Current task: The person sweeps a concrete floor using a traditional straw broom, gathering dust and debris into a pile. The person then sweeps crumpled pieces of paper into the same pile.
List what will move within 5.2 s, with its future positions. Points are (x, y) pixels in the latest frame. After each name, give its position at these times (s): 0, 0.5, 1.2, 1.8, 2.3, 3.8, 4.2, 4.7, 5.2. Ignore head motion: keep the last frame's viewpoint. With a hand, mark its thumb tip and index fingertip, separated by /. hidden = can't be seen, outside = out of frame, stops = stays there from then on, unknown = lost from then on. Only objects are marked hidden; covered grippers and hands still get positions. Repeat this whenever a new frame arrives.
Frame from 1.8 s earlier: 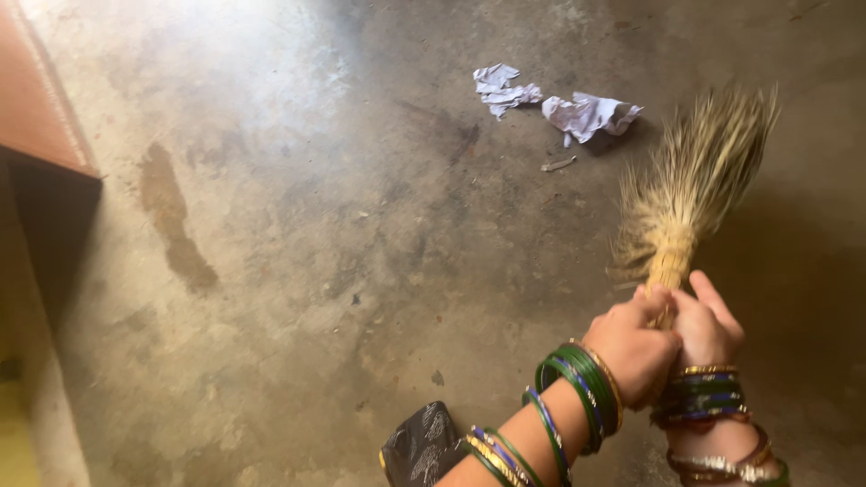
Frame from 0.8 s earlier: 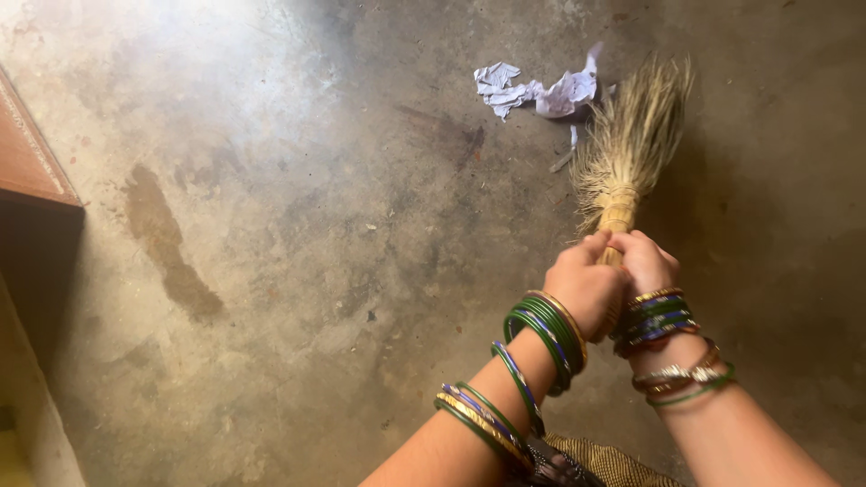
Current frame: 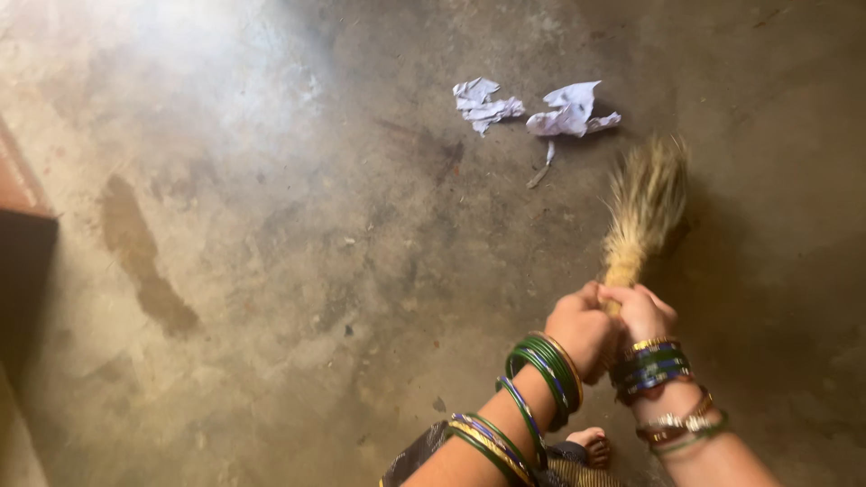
straw hand broom: (632, 237) (661, 178) (738, 255) (687, 168) (830, 244) (852, 232) (753, 194) (796, 147) outside
larger crumpled white paper: (571, 112) (566, 103) (596, 102) (590, 98) (612, 96) stops
left hand: (620, 322)/(618, 298) (664, 301)/(626, 245) (729, 363)/(706, 313) (712, 305)/(671, 256) (859, 380)/(799, 332) outside/(828, 314) (789, 311)/(736, 270) (840, 285)/(789, 233) outside/(841, 292)
right hand: (615, 288)/(623, 294) (642, 254)/(656, 239) (706, 315)/(709, 309) (671, 258)/(692, 235) (787, 323)/(816, 310) (787, 304)/(802, 291) (720, 267)/(730, 249) (759, 237)/(765, 218) (805, 297)/(812, 296)

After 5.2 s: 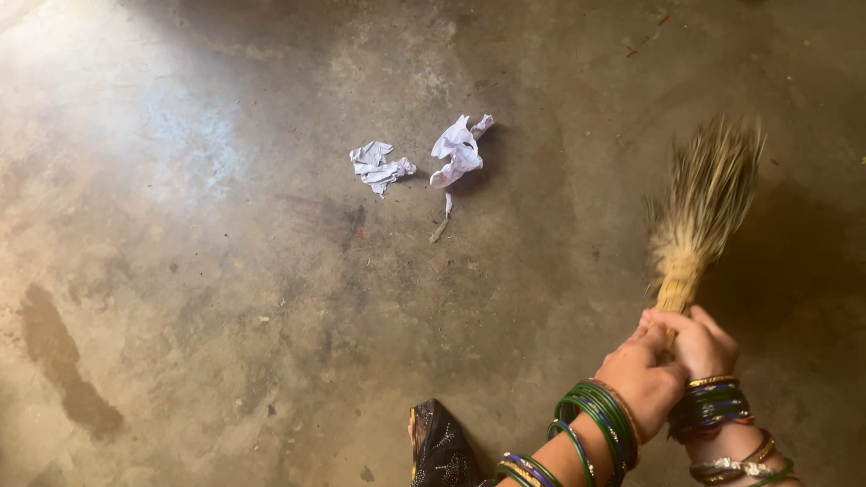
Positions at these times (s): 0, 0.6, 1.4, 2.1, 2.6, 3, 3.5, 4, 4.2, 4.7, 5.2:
straw hand broom: (690, 246) (589, 199) (629, 229) (571, 149) (648, 166) (595, 181) (560, 119) (678, 177) (661, 184) (591, 116) (661, 122)
left hand: (676, 364)/(657, 314) (587, 304)/(564, 267) (626, 325)/(616, 287) (570, 264)/(555, 222) (638, 304)/(633, 258) (591, 288)/(576, 250) (590, 256)/(571, 212) (681, 290)/(660, 248) (663, 276)/(641, 248) (634, 217)/(599, 183) (704, 233)/(659, 198)
right hand: (656, 312)/(669, 307) (569, 266)/(575, 255) (606, 286)/(604, 289) (550, 225)/(553, 220) (623, 254)/(621, 243) (575, 255)/(577, 248) (560, 210)/(555, 196) (651, 252)/(651, 245) (633, 246)/(637, 244) (588, 189)/(585, 182) (655, 195)/(646, 184)

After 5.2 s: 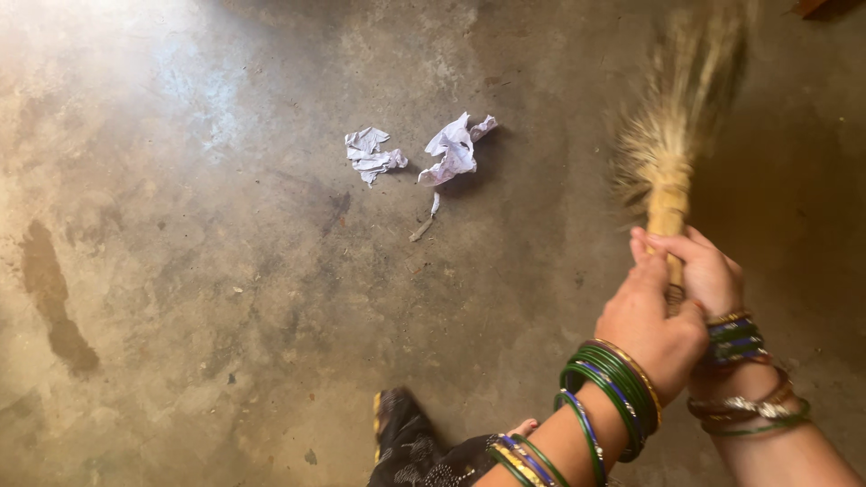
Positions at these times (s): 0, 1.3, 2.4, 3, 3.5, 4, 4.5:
straw hand broom: (674, 160) (639, 156) (648, 186) (798, 197) (777, 250) (788, 223) outside
left hand: (689, 301)/(652, 247) (680, 313)/(642, 256) (663, 321)/(632, 263) (795, 383)/(775, 316) (776, 388)/(754, 334) (820, 410)/(800, 348) outside
right hand: (657, 237)/(651, 221) (635, 238)/(627, 220) (625, 261)/(626, 244) (744, 295)/(744, 267) (714, 320)/(717, 312) (740, 317)/(736, 288) outside

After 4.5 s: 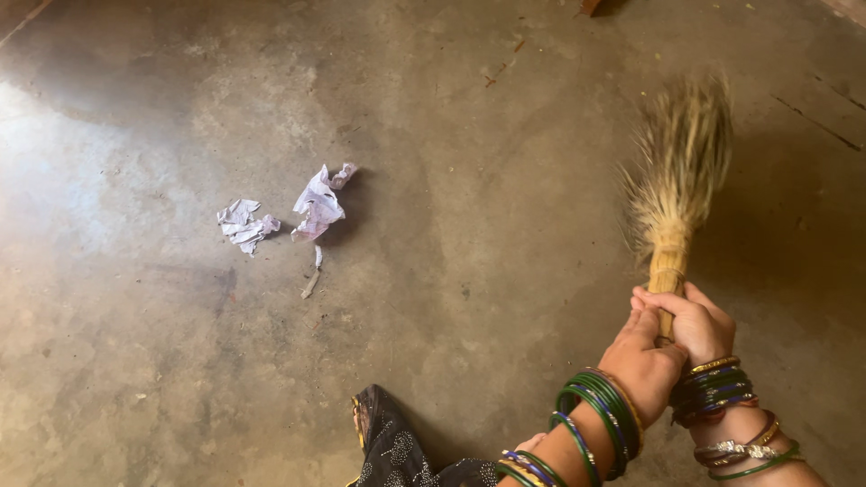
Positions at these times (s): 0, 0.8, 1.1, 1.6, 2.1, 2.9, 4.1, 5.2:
straw hand broom: (673, 219) (595, 189) (647, 174) (729, 220) (635, 187) (753, 170) (704, 147) (659, 152)
left hand: (678, 345)/(643, 300) (634, 302)/(604, 273) (679, 309)/(650, 273) (726, 322)/(722, 302) (677, 292)/(647, 270) (749, 276)/(735, 253) (692, 262)/(677, 240) (715, 233)/(684, 219)
right hand: (647, 291)/(648, 280) (595, 264)/(591, 244) (638, 261)/(637, 240) (691, 290)/(696, 286) (627, 265)/(624, 247) (709, 245)/(711, 236) (665, 235)/(673, 217) (656, 220)/(645, 209)

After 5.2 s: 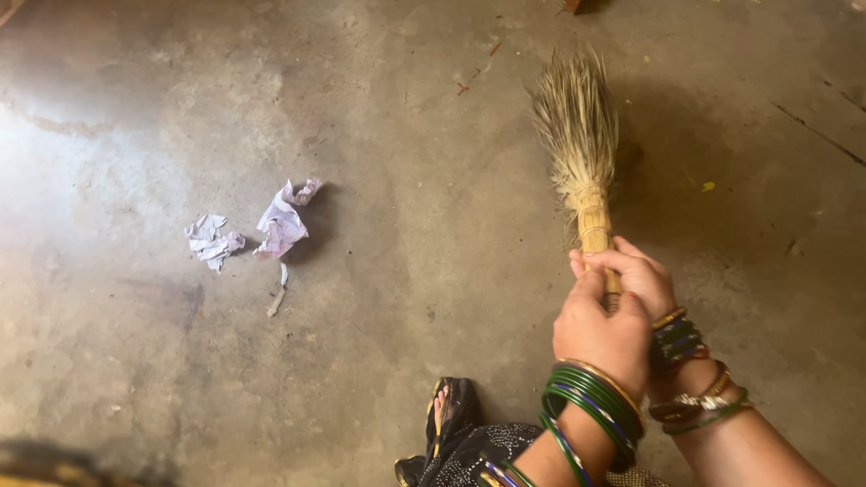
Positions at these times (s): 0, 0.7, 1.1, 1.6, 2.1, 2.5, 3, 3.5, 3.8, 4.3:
straw hand broom: (587, 183) (780, 202) (741, 206) (719, 159) (765, 156) (751, 173) (718, 148) (837, 177) (816, 240) (703, 197)
left hand: (626, 290)/(604, 265) (822, 332)/(794, 302) (756, 311)/(711, 272) (784, 276)/(744, 245) outside/(858, 236) (832, 270)/(785, 243) (799, 258)/(758, 238) outside outside/(850, 335) (797, 319)/(738, 285)
right hand: (590, 253)/(584, 237) (759, 283)/(750, 270) (701, 271)/(697, 274) (700, 229)/(685, 230) (759, 203)/(742, 211) (721, 220)/(715, 227) (693, 199)/(689, 210) (809, 236)/(796, 236) (783, 284)/(771, 288) (682, 249)/(679, 245)

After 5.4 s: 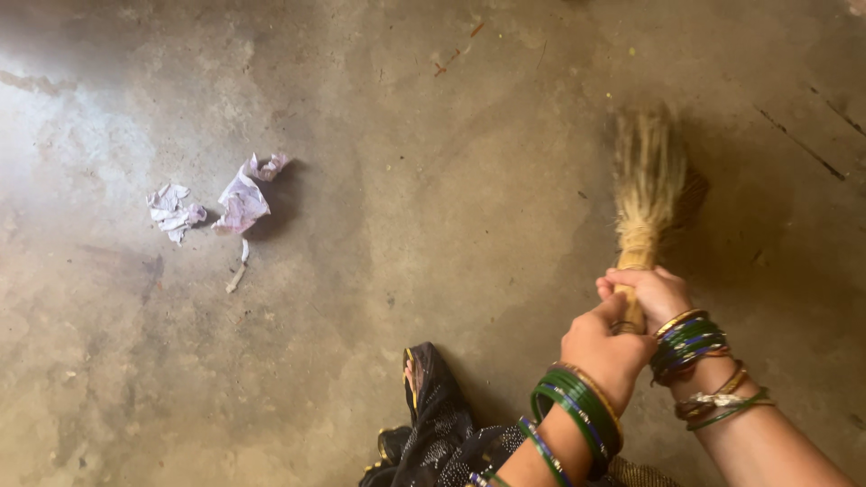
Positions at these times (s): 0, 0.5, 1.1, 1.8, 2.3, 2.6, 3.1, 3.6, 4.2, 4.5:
straw hand broom: (640, 223) (571, 176) (609, 169) (554, 173) (555, 153) (631, 190) (590, 149) (678, 114) (831, 197) (762, 167)
left hand: (651, 338)/(624, 295) (589, 297)/(570, 259) (629, 328)/(598, 265) (563, 298)/(546, 254) (573, 315)/(553, 259) (622, 339)/(599, 283) (592, 268)/(562, 220) (757, 279)/(717, 233) outside/(832, 279) (851, 297)/(765, 247)
right hand: (613, 273)/(616, 270) (556, 232)/(562, 228) (601, 232)/(599, 221) (544, 228)/(550, 223) (553, 225)/(558, 211) (611, 255)/(619, 248) (569, 209)/(576, 203) (659, 196)/(659, 185) (779, 251)/(784, 248) (724, 230)/(729, 224)

